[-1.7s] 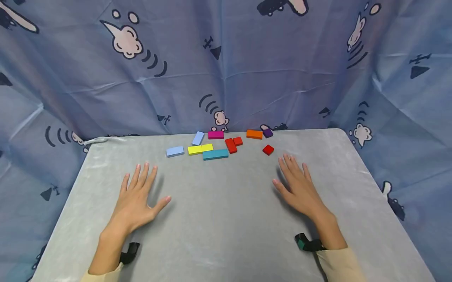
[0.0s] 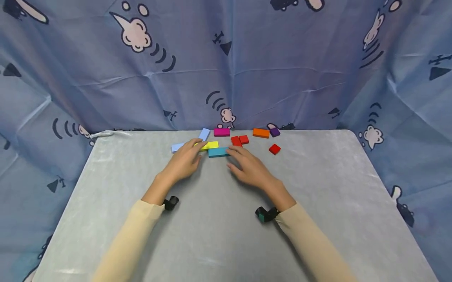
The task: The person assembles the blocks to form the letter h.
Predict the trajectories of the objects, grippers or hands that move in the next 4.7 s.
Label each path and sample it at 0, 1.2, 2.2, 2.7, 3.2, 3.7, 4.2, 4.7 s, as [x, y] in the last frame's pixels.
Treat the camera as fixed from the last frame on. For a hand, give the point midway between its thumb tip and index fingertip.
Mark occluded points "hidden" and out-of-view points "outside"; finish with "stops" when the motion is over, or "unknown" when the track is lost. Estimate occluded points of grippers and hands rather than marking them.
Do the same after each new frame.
long yellow block: [208, 146] [211, 146] [211, 147] [200, 159] [197, 191] [199, 216] [201, 227] [201, 235]
long teal block: [220, 152] [216, 154] [220, 160] [220, 161] stops
left hand: [212, 149] [219, 145] [217, 149] [208, 157] [209, 186] [210, 209] [213, 219] [211, 225]
right hand: [234, 158] [225, 155] [228, 160] [227, 160] stops

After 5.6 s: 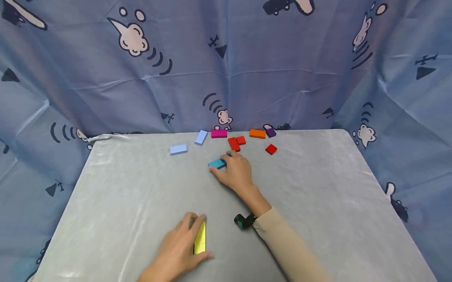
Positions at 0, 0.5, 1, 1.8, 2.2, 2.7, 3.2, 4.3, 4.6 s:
long teal block: [219, 164] [220, 162] [219, 162] [209, 170] [202, 186] [201, 200] [200, 202] stops
left hand: [217, 236] [212, 244] [212, 242] [210, 243] [210, 244] [209, 240] [208, 244] stops
right hand: [223, 163] [223, 163] [223, 163] [214, 169] [207, 187] [207, 202] [206, 203] [205, 207] unknown

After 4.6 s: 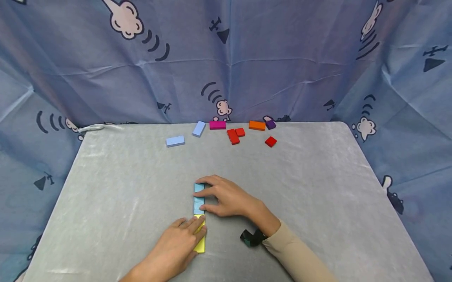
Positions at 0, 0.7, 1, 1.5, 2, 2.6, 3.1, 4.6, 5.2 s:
left hand: [209, 241] [213, 224] [213, 213] stops

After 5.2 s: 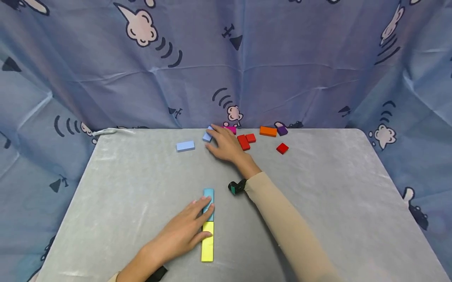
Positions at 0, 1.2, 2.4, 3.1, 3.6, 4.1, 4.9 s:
light blue block: [208, 135] [208, 143] [213, 161] [210, 174] [210, 177] stops
right hand: [214, 137] [215, 143] [218, 164] [217, 175] [215, 178] stops

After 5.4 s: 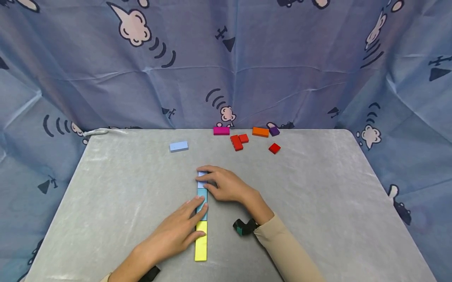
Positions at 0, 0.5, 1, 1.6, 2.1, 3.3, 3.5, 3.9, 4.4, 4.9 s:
right hand: [207, 182] [207, 179] [208, 179] [208, 181] [208, 181] [208, 182] [206, 180] [205, 172] [200, 163] [196, 152]

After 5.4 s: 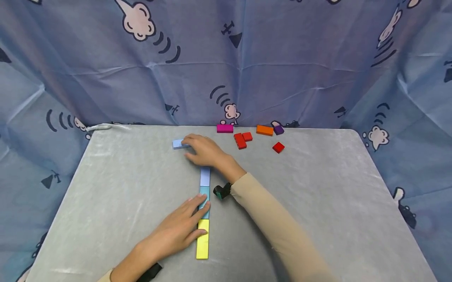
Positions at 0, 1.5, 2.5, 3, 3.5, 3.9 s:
light blue block: [181, 144] [184, 155] [202, 151] [208, 156] stops
right hand: [191, 148] [187, 156] [207, 151] [214, 158] [215, 160] [213, 162]

